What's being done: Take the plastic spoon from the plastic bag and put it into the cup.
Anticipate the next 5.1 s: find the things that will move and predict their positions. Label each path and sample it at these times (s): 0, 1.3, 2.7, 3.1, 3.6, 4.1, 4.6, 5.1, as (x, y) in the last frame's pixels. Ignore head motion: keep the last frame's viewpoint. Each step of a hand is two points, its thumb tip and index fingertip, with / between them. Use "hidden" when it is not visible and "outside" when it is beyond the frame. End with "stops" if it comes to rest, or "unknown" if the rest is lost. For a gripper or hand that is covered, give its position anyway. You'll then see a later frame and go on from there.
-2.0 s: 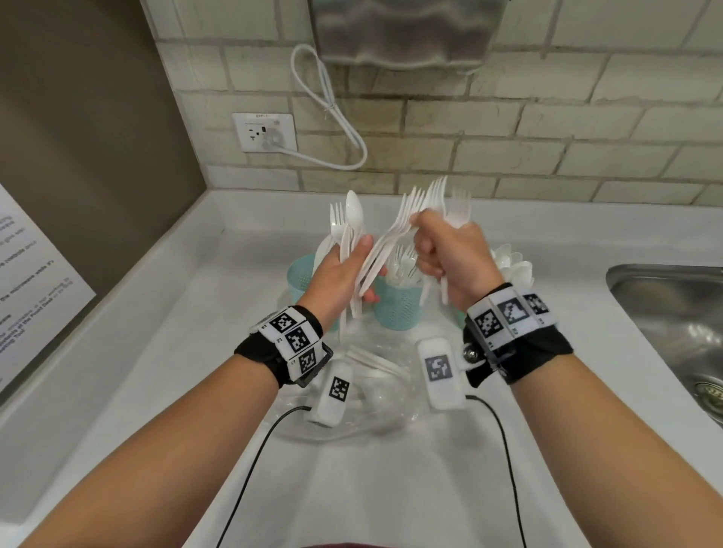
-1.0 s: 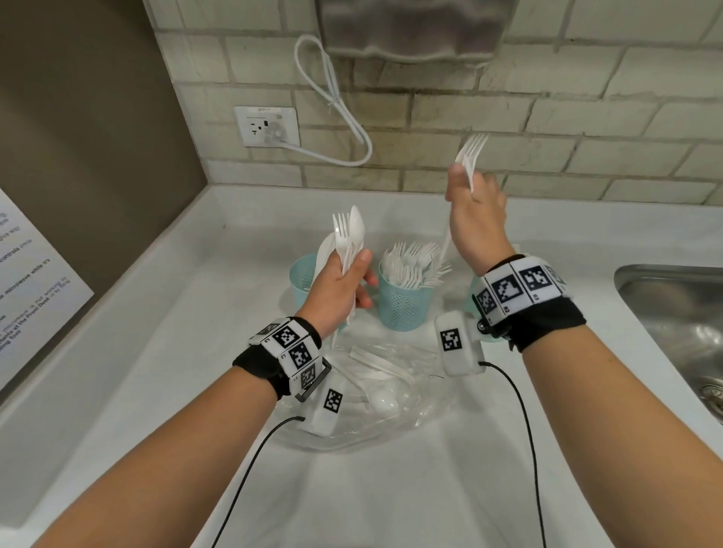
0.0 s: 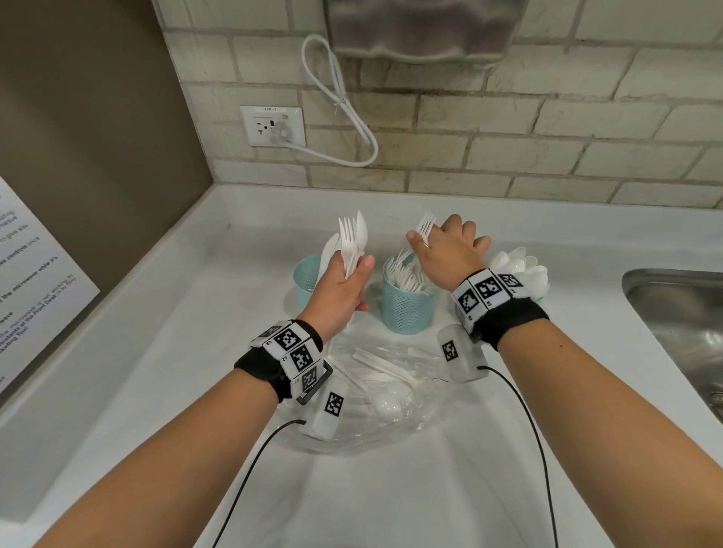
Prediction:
clear plastic bag: (371, 399) (371, 399) (371, 399) (371, 399) (371, 399) (371, 399) (371, 399) (339, 413)
bunch of white plastic forks: (349, 246) (284, 238) (411, 221) (424, 238) (413, 261) hidden hidden hidden
white plastic spoon: (360, 237) (294, 221) (385, 214) (369, 223) (397, 241) (454, 234) (505, 278) hidden
white plastic knife: (330, 255) (345, 201) hidden hidden hidden hidden hidden hidden
left hand: (371, 256)/(370, 256) (332, 256)/(302, 248) (415, 261)/(393, 247) (398, 273)/(380, 257) (407, 291)/(390, 274) (416, 291)/(407, 282) (415, 303)/(414, 293) (308, 398)/(325, 365)
right hand: (413, 230)/(428, 240) (364, 164)/(365, 164) (397, 209)/(398, 219) (410, 246)/(416, 242) (434, 252)/(426, 243) (471, 213)/(459, 204) (521, 261)/(507, 252) (366, 393)/(379, 364)

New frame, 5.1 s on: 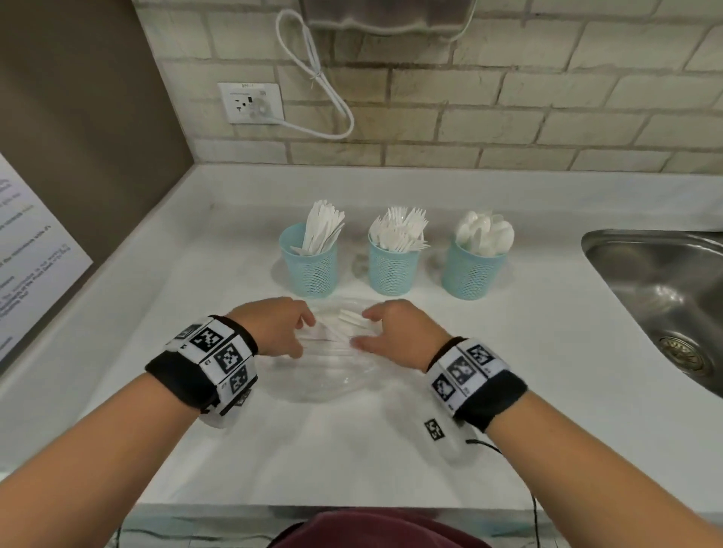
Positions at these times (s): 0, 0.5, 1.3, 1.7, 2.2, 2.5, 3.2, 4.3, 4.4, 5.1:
clear plastic bag: (330, 356) (328, 348) (335, 350) (354, 365) stops
bunch of white plastic spoons: (337, 337) (337, 337) (319, 363) (332, 338) (331, 263) (324, 292) (307, 258) (269, 221) (276, 220) (260, 216)
white plastic knife: hidden hidden hidden hidden hidden hidden hidden (270, 193) (278, 191) (318, 200)
left hand: (301, 348)/(314, 320) (304, 375)/(306, 308) (312, 377)/(316, 353) (316, 354)/(313, 341) (349, 298)/(350, 275) (360, 317)/(358, 312) (339, 265)/(349, 271) (297, 234)/(304, 232) (304, 235)/(312, 233) (277, 225)/(261, 201)
right hand: (353, 339)/(364, 317) (338, 362)/(323, 333) (341, 355)/(333, 356) (375, 341)/(369, 321) (351, 231)/(337, 199) (325, 251)/(317, 242) (343, 221)/(332, 212) (304, 173)/(299, 171) (294, 183)/(279, 181) (322, 173)/(321, 182)

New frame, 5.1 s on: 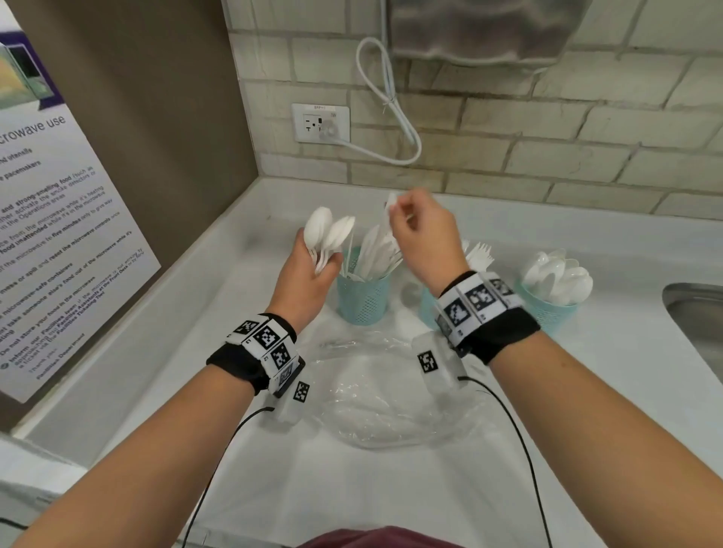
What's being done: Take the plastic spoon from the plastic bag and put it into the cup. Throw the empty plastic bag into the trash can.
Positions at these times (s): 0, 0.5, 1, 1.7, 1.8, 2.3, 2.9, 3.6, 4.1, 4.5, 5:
clear plastic bag: (384, 393) (384, 393) (384, 393) (384, 393) (384, 393) (384, 393) (385, 389) (374, 352) (366, 371) (355, 368) (370, 349)
bunch of white plastic spoons: (324, 241) (375, 229) (563, 236) (577, 263) (571, 266) (558, 280) stops
left hand: (338, 250)/(324, 224) (388, 244)/(375, 229) (547, 275)/(545, 260) (548, 302)/(536, 288) (549, 301)/(528, 284) (549, 302)/(532, 288) (341, 347)/(347, 324) (285, 333)/(293, 340) (229, 334)/(240, 309) (230, 348)/(261, 316) (261, 306)/(276, 297)
right hand: (392, 203)/(389, 211) (398, 252)/(381, 222) (537, 226)/(533, 240) (556, 257)/(572, 278) (544, 263)/(565, 284) (570, 289)/(558, 263) (464, 393)/(490, 399) (467, 357)/(456, 354) (497, 394)/(499, 378) (450, 393)/(457, 389) (473, 382)/(462, 335)

